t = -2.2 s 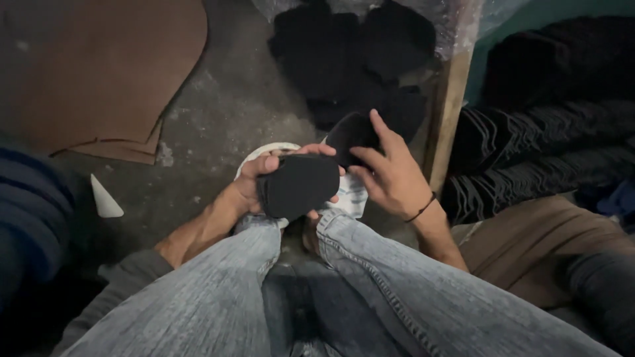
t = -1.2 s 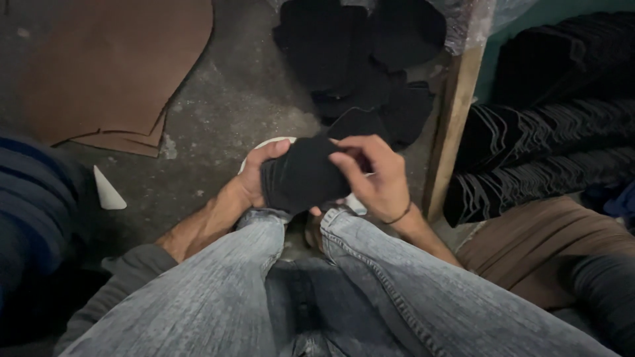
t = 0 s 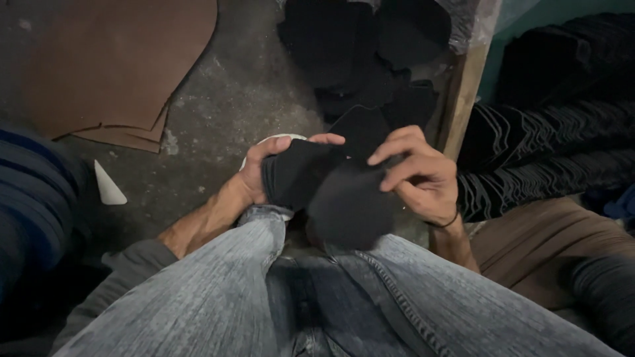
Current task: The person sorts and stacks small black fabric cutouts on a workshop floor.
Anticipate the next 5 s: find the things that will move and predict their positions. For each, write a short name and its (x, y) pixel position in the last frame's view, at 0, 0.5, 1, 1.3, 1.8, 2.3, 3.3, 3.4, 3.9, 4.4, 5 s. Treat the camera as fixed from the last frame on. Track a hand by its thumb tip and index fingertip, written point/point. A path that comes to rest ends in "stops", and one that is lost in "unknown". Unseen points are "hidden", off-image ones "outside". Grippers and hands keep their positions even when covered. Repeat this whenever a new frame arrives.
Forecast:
black fabric cutout: (352, 205) (308, 181) (306, 178) (308, 175) hidden hidden hidden hidden hidden hidden hidden
black fabric cutout: (359, 130) (359, 130) (375, 136) (360, 192) (308, 181) (312, 182) (314, 180) (315, 181) (310, 170) hidden hidden
black fabric cutout: (413, 30) (413, 30) (413, 30) (413, 30) (413, 30) (413, 30) (374, 81) (374, 86) (399, 112) (321, 174) (312, 183)
left hand: (283, 137)/(342, 140) (284, 151)/(340, 145) (283, 146)/(341, 145) (286, 139)/(339, 146) (291, 153)/(337, 148) (291, 151)/(342, 149) (286, 149)/(345, 139) (285, 149)/(345, 140) (283, 143)/(339, 130) (283, 146)/(331, 155) (280, 158)/(341, 150)
right hand: (391, 179)/(382, 182) (356, 154)/(362, 128) (406, 148)/(406, 135) (391, 174)/(383, 163) (338, 148)/(345, 129) (366, 123)/(364, 95) (384, 132)/(386, 119) (379, 131)/(382, 113) (422, 141)/(414, 118) (333, 171)/(341, 133) (357, 131)/(373, 83)

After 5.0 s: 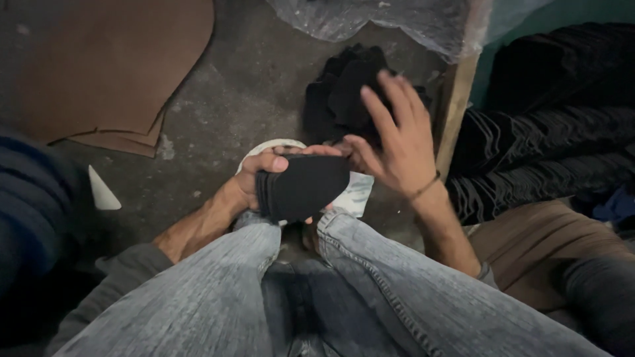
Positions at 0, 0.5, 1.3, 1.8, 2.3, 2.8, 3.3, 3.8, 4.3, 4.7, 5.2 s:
thick stack of black fabric cutouts: (301, 186) (300, 182) (299, 189) (301, 183) (301, 175) (302, 179) (300, 197) (302, 190) (296, 190) (301, 201) (302, 194)
black fabric cutout: (361, 92) (385, 129) (311, 187) (313, 180) (313, 168) hidden hidden hidden hidden hidden hidden
black fabric cutout: hidden hidden hidden (406, 92) (404, 111) (323, 163) (313, 196) (316, 188) hidden hidden hidden
black fabric cutout: hidden hidden hidden hidden (337, 100) (337, 100) (337, 100) (414, 106) (332, 176) (314, 202) (316, 196)
left hand: (278, 163)/(337, 155) (279, 155)/(339, 148) (266, 166)/(328, 166) (266, 159)/(318, 158) (268, 151)/(328, 122) (273, 156)/(315, 160) (260, 177)/(336, 165) (263, 165)/(334, 145) (270, 167)/(289, 162) (266, 170)/(316, 140) (267, 163)/(327, 161)
right hand: (353, 136)/(367, 90) (427, 138)/(401, 114) (332, 145)/(320, 108) (435, 110)/(435, 105) (441, 124)/(439, 109) (347, 185)/(355, 146) (344, 142)/(339, 110) (451, 110)/(450, 102) (369, 171)/(362, 145) (357, 133)/(367, 99) (432, 118)/(436, 104)

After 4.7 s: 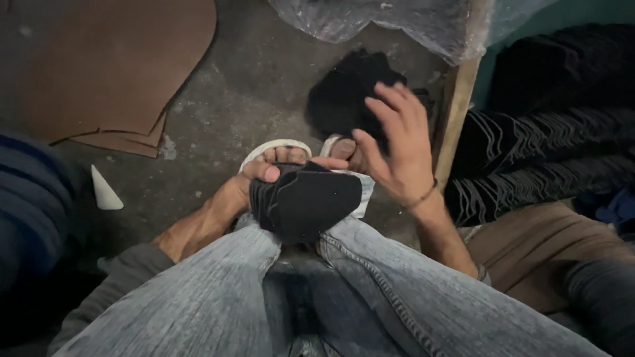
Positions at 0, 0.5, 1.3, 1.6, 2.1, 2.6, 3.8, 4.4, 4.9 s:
thick stack of black fabric cutouts: (304, 201) (305, 195) (306, 185) (301, 189) stops
black fabric cutout: hidden (410, 103) (336, 179) (319, 191) (319, 192) (322, 191) (324, 190) (323, 189) hidden
black fabric cutout: hidden hidden hidden hidden hidden hidden (388, 121) (427, 147) (328, 187)
left hand: (268, 170)/(318, 141) (270, 164)/(330, 162) (271, 149)/(307, 157) (272, 152)/(308, 157) (267, 158)/(280, 165) (271, 156)/(291, 157) (272, 157)/(293, 164) (274, 155)/(294, 158) (276, 151)/(306, 157)
right hand: (360, 134)/(371, 100) (436, 119)/(439, 105) (344, 220)/(348, 159) (334, 231)/(324, 169) (360, 110)/(361, 82) (354, 117)/(358, 95) (369, 134)/(391, 97) (446, 158)/(445, 150) (346, 202)/(350, 154)

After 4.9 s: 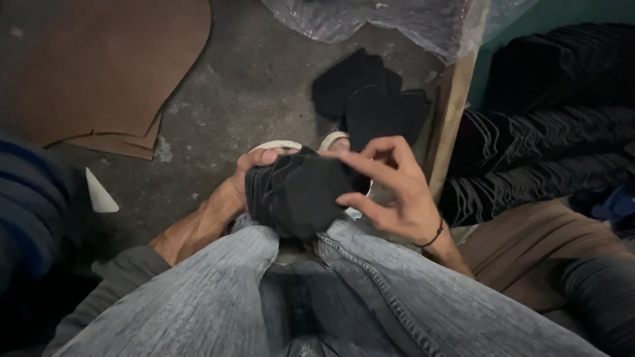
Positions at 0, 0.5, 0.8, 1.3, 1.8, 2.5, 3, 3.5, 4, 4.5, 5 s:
thick stack of black fabric cutouts: (300, 193) (305, 193) (306, 193) (301, 190) (305, 192) (303, 189) (302, 184) (322, 159) (287, 109) (283, 116) (289, 113)
black fabric cutout: (323, 188) (323, 192) (324, 191) (391, 221) (320, 194) (319, 192) (319, 186) hidden hidden hidden hidden
black fabric cutout: (375, 114) (375, 114) (375, 114) (375, 114) (375, 114) (422, 148) (434, 170) hidden hidden hidden hidden
left hand: (272, 153)/(303, 158) (270, 151)/(302, 159) (271, 150)/(302, 157) (273, 151)/(304, 160) (273, 150)/(306, 157) (272, 150)/(307, 158) (271, 146)/(305, 155) (288, 183)/(296, 70) (278, 140)/(265, 73) (290, 144)/(237, 67) (301, 167)/(255, 85)
right hand: (342, 203)/(345, 155) (383, 165)/(381, 135) (378, 187)/(376, 158) (438, 209)/(437, 206) (403, 142)/(402, 129) (413, 186)/(426, 178) (442, 179)/(463, 156) (338, 204)/(347, 110) (310, 145)/(321, 74) (298, 144)/(311, 63) (298, 149)/(310, 85)

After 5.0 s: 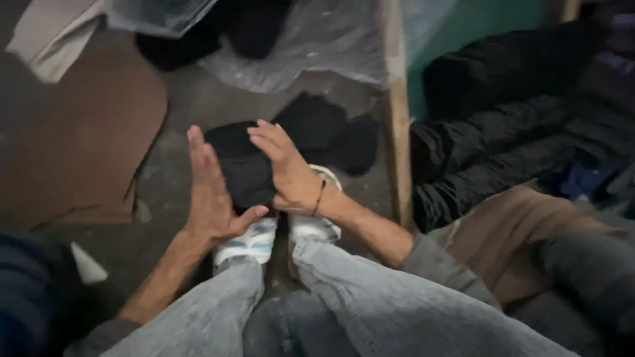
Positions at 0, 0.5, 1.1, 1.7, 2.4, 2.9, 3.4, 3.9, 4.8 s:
thick stack of black fabric cutouts: (241, 164) (260, 167) (248, 178) (451, 83) (436, 83) (427, 91) stops
loose bunch of black fabric cutouts: hidden hidden hidden hidden hidden hidden (245, 28) (239, 16) (284, 99)
left hand: (265, 207)/(206, 146) (273, 207)/(210, 133) (250, 211)/(229, 152) (294, 224)/(297, 191) (292, 218)/(294, 186) (291, 217)/(292, 189) (288, 216)/(289, 188) (287, 213)/(287, 185) (286, 211)/(284, 183)
right hand: (261, 191)/(257, 136) (275, 203)/(283, 135) (275, 198)/(257, 156) (431, 102)/(487, 79) (423, 107)/(485, 59) (408, 85)/(451, 46) (294, 172)/(298, 115) (276, 66)/outside (299, 150)/(262, 62)

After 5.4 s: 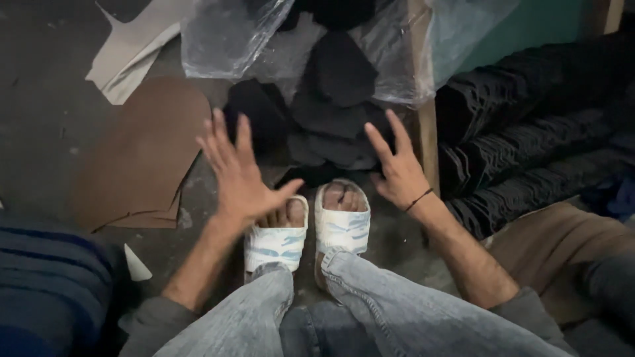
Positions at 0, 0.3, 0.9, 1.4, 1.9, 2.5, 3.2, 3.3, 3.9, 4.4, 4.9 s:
loose bunch of black fabric cutouts: (332, 114) (322, 112) (340, 124) (411, 129) (340, 142) stops
black fabric cutout: hidden hidden hidden hidden (348, 134) (353, 156) (310, 221) (313, 216) (300, 220) stops
black fabric cutout: hidden hidden hidden hidden hidden hidden (344, 138) (344, 138) (309, 215) stops
left hand: (298, 177)/(246, 116) (300, 179)/(274, 126) (308, 185)/(300, 145) (302, 191)/(304, 158) (330, 231)/(329, 197) (315, 205)/(328, 186) (267, 189)/(326, 179) (271, 190)/(325, 183) (258, 182)/(326, 182) (287, 204)/(327, 187) (291, 208)/(325, 186)
right hand: (379, 174)/(372, 122) (390, 150)/(363, 100) (365, 132)/(413, 109) (412, 149)/(447, 127) (362, 169)/(371, 142) (364, 184)/(370, 158) (326, 214)/(327, 194) (336, 195)/(346, 169) (331, 243)/(319, 217) (350, 185)/(362, 149) (344, 192)/(354, 142)

